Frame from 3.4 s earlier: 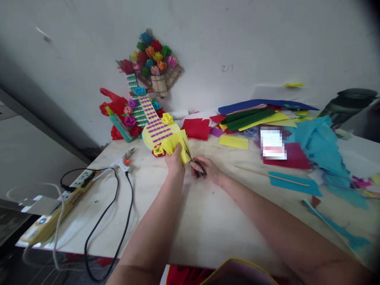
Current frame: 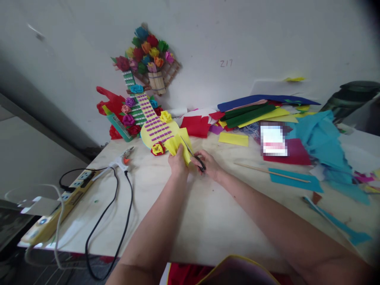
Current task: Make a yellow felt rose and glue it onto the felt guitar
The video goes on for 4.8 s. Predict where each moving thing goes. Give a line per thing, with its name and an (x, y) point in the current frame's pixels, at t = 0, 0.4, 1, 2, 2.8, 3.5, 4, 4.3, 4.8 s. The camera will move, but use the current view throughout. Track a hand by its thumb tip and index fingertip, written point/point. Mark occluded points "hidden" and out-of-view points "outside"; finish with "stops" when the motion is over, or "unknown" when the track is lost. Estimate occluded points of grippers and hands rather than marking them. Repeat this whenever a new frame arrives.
left hand: (182, 145)/(180, 146) (181, 145)/(179, 146) (183, 145)/(181, 147) (184, 145)/(183, 148) (186, 146)/(186, 148) stops
right hand: (192, 159)/(195, 157) (192, 160)/(195, 156) (192, 159)/(195, 156) (193, 159)/(196, 153) (195, 158)/(200, 143) (195, 156)/(199, 143) (195, 155)/(202, 140) (195, 157)/(198, 140) (195, 156)/(194, 148)

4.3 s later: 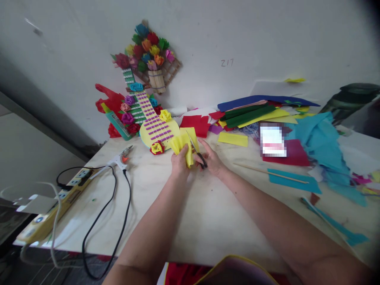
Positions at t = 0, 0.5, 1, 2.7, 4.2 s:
right hand: (195, 156)/(198, 139) (194, 156)/(193, 147) (195, 156)/(195, 153) (196, 153)/(197, 155) (196, 153)/(197, 154)

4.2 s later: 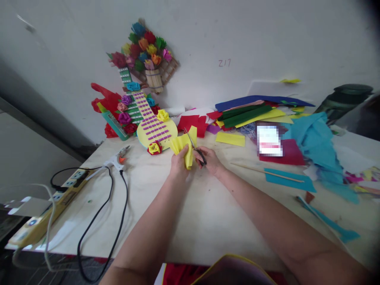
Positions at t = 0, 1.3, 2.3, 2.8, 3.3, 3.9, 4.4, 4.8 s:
black-handled scissors: (195, 149) (196, 147) (198, 147) (200, 147) (206, 139) (221, 144) (224, 145) (224, 145)
yellow felt sheet: (182, 146) (183, 147) (184, 147) (184, 146) (175, 146) (179, 146) (189, 149) (194, 146)
narrow yellow felt strip: hidden hidden hidden (199, 137) (197, 145) (197, 145) (197, 145) hidden
left hand: (189, 146)/(189, 147) (189, 147)/(191, 147) (191, 147)/(191, 147) (190, 146)/(191, 146) (180, 145)/(179, 143) (183, 145)/(180, 143) (194, 148)/(192, 146) (186, 146)/(186, 148)
right hand: (193, 153)/(195, 154) (194, 151)/(197, 154) (196, 150)/(198, 153) (197, 149)/(199, 152) (203, 145)/(205, 144) (221, 146)/(225, 146) (196, 150)/(198, 155) (209, 143)/(209, 148)

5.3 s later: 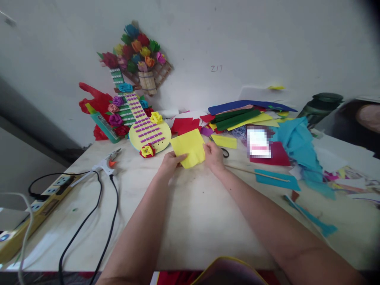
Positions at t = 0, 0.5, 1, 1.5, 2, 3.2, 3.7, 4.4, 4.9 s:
yellow felt guitar with roses: (144, 127) (144, 127) (144, 127) (144, 127) (144, 127) (144, 127) (142, 126) (123, 112) (125, 116)
yellow felt sheet: (189, 148) (188, 146) (186, 148) (186, 149) (189, 152) (188, 158) stops
left hand: (187, 155)/(187, 152) (182, 148)/(182, 151) (175, 147)/(174, 154) (176, 146)/(176, 152) (180, 147)/(178, 154) (136, 144)/(132, 141) (137, 144)/(136, 143) (123, 131)/(122, 131) (123, 130)/(122, 130)
right hand: (204, 145)/(204, 148) (203, 146)/(202, 150) (202, 147)/(201, 153) (199, 148)/(198, 149) (200, 148)/(206, 157) (199, 151)/(203, 157) stops

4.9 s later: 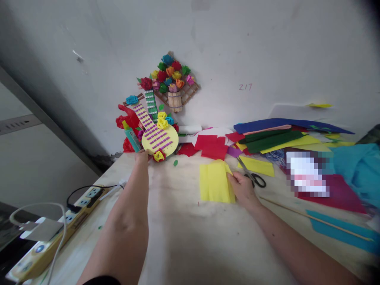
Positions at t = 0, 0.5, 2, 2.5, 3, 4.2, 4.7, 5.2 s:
yellow felt sheet: (217, 182) (216, 182) (223, 184) (230, 181) (235, 176) (229, 172) (225, 181) (224, 181)
yellow felt sheet: hidden hidden hidden (234, 198) (231, 193) (197, 204) stops
left hand: (150, 145)/(149, 145) (167, 142)/(164, 139) (213, 184)/(207, 177) (211, 180)/(210, 183) (205, 176)/(205, 180) (222, 185)/(211, 170) (213, 182)/(212, 186) (213, 180)/(208, 187)
right hand: (228, 175)/(230, 183) (229, 175)/(231, 183) (226, 177)/(226, 176) (231, 174)/(227, 173) (233, 173)/(229, 171) (244, 168)/(237, 166) (234, 173)/(229, 173) (237, 170)/(234, 178)

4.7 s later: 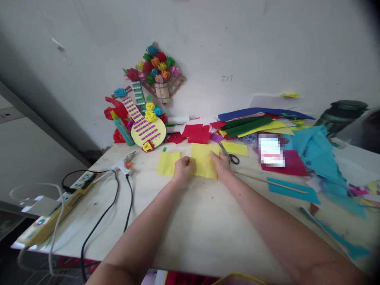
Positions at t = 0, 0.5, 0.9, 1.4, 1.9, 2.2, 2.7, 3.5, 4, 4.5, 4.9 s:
yellow felt sheet: (204, 160) (203, 160) (200, 160) (180, 150) (179, 149) (186, 153) (192, 159) (192, 158) (192, 158) (190, 157) (188, 157)
narrow yellow felt strip: hidden hidden hidden (203, 154) (209, 150) (210, 154) (207, 160) (206, 161) (206, 161) stops
left hand: (194, 161)/(194, 165) (194, 159)/(190, 166) (192, 155)/(192, 158) (174, 150)/(174, 150) (172, 150)/(173, 150) (183, 153)/(181, 148) (192, 160)/(196, 156) (196, 163)/(196, 163) (199, 163)/(197, 164) (195, 163)/(196, 164) (195, 162)/(196, 163)
right hand: (211, 152)/(208, 154) (213, 149)/(212, 157) (211, 149)/(209, 157) (211, 157)/(208, 156) (211, 151)/(210, 147) (210, 150)/(213, 141) (206, 154)/(206, 152) (205, 155)/(205, 152) (205, 156)/(204, 152) (203, 158)/(203, 152) (206, 155)/(205, 154)

